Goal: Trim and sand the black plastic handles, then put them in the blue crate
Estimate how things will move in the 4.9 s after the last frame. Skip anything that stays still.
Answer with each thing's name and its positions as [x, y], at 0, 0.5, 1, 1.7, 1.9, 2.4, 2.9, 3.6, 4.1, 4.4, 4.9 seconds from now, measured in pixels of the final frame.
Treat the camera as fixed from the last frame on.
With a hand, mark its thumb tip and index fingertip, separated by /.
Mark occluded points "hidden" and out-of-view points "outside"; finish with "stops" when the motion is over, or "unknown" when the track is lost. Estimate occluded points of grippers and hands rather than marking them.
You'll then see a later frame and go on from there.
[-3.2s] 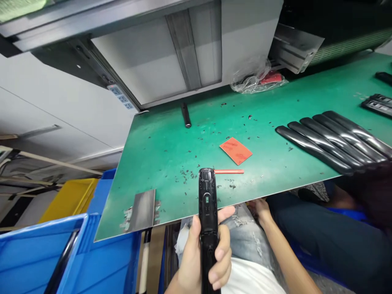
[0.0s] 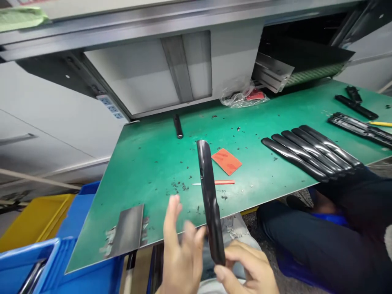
black plastic handle: [211, 202] [144, 221] [158, 211] [157, 209] [158, 210] [161, 210] [163, 208] [160, 200] [152, 232] [157, 233] [161, 239]
red craft knife: [218, 182] [207, 184] [195, 229] [194, 226] [199, 225] [200, 221] [206, 229] [200, 250] [202, 230] [203, 229] [210, 228]
left hand: [196, 232]/[192, 209] [134, 207]/[148, 193] [149, 195]/[165, 187] [148, 198]/[160, 209] [149, 197]/[164, 202] [152, 199]/[167, 216] [154, 195]/[168, 202] [149, 211]/[135, 187] [162, 246]/[171, 226] [163, 253]/[174, 229] [172, 253]/[179, 229]
right hand: [218, 269]/[214, 268] [208, 182]/[205, 183] [192, 231]/[176, 229] [183, 248]/[167, 245] [155, 290]/[179, 248] outside/[185, 238] [160, 279]/[190, 252] [159, 266]/[170, 252] outside/[183, 247] [148, 284]/[189, 249] [154, 280]/[190, 253]

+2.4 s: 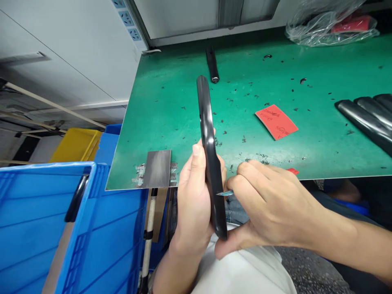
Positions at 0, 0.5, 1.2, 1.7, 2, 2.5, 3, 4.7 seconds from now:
black plastic handle: [211, 158] [212, 156] [223, 143] [212, 184] [220, 187] [227, 197] hidden hidden
red craft knife: [258, 183] [265, 194] [298, 228] [292, 199] [292, 198] [307, 200] hidden [358, 216]
left hand: [198, 142]/[219, 168] [199, 138]/[220, 150] [201, 155]/[181, 115] [222, 203]/[252, 185] [226, 213]/[259, 190] [243, 218]/[259, 191] unknown
right hand: [211, 257]/[234, 196] [212, 234]/[243, 212] [247, 241]/[242, 217] outside/[258, 214] [237, 267]/[266, 218] [236, 256]/[274, 225] unknown

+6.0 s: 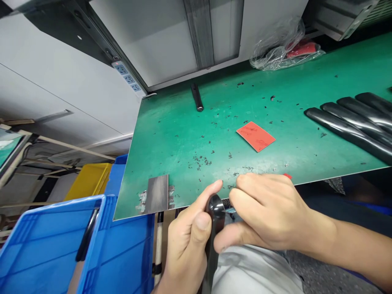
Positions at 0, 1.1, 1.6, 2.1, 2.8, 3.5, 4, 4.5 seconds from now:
black plastic handle: [212, 249] hidden hidden [207, 225] [195, 198] [188, 192] [167, 231] [181, 229]
red craft knife: [257, 194] [248, 214] [243, 221] [243, 235] [242, 232] [245, 228] [248, 203] [248, 217]
right hand: [216, 248]/[244, 214] [211, 263]/[231, 233] [209, 269]/[232, 242] outside/[236, 259] [205, 259]/[232, 247] [218, 220]/[223, 222] [236, 213]/[225, 205] [204, 292]/[232, 237]

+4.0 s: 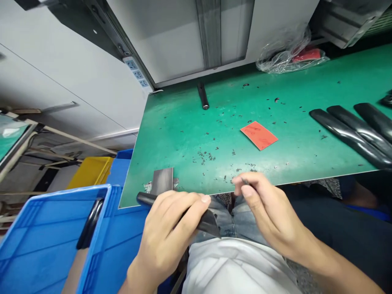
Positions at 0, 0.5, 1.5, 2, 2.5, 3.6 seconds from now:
black plastic handle: [178, 212] [191, 212] [216, 219] [210, 225] [218, 236] [215, 241]
red craft knife: [254, 189] [254, 202] [258, 205] [262, 207] [250, 192] [255, 194]
left hand: [193, 214]/[207, 201] [208, 222]/[218, 202] [222, 233]/[224, 203] [209, 229]/[215, 193] [213, 215]/[227, 195] [214, 204]/[226, 189]
right hand: [243, 198]/[232, 191] [216, 259]/[238, 221] [221, 233]/[245, 226] [235, 240]/[243, 218] [218, 236]/[238, 211] [220, 222]/[241, 210]

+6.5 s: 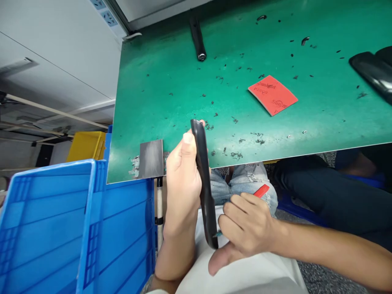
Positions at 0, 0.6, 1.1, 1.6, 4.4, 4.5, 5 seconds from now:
black plastic handle: [205, 185] [186, 170] [169, 187] [172, 187] [159, 165] [161, 167] [161, 170]
red craft knife: [242, 211] [241, 212] [243, 101] stops
red-backed sanding pad: [273, 96] [273, 96] [273, 96] hidden [220, 178] [219, 183] [217, 190]
left hand: [194, 131]/[207, 123] [159, 123]/[176, 120] [152, 131]/[164, 119] [157, 128]/[171, 116] [105, 150]/[110, 149] [106, 151]/[111, 150] [119, 148]/[124, 147]
right hand: [203, 281]/[233, 234] [205, 225]/[232, 230] [245, 100]/[263, 69] unknown

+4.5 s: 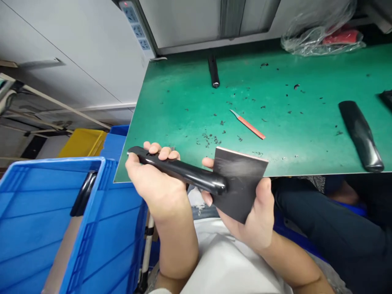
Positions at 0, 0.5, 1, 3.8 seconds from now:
black plastic handle: [178, 170] [175, 173] [174, 176] [192, 217]
red-backed sanding pad: [239, 184] [238, 188] [231, 188] [235, 126]
left hand: [136, 150]/[143, 149] [145, 149]/[150, 149] [148, 151]/[151, 144] [201, 196]/[210, 217]
right hand: [263, 175]/[220, 152] [261, 175]/[211, 160] [237, 212]/[222, 154] [257, 153]/[236, 122]

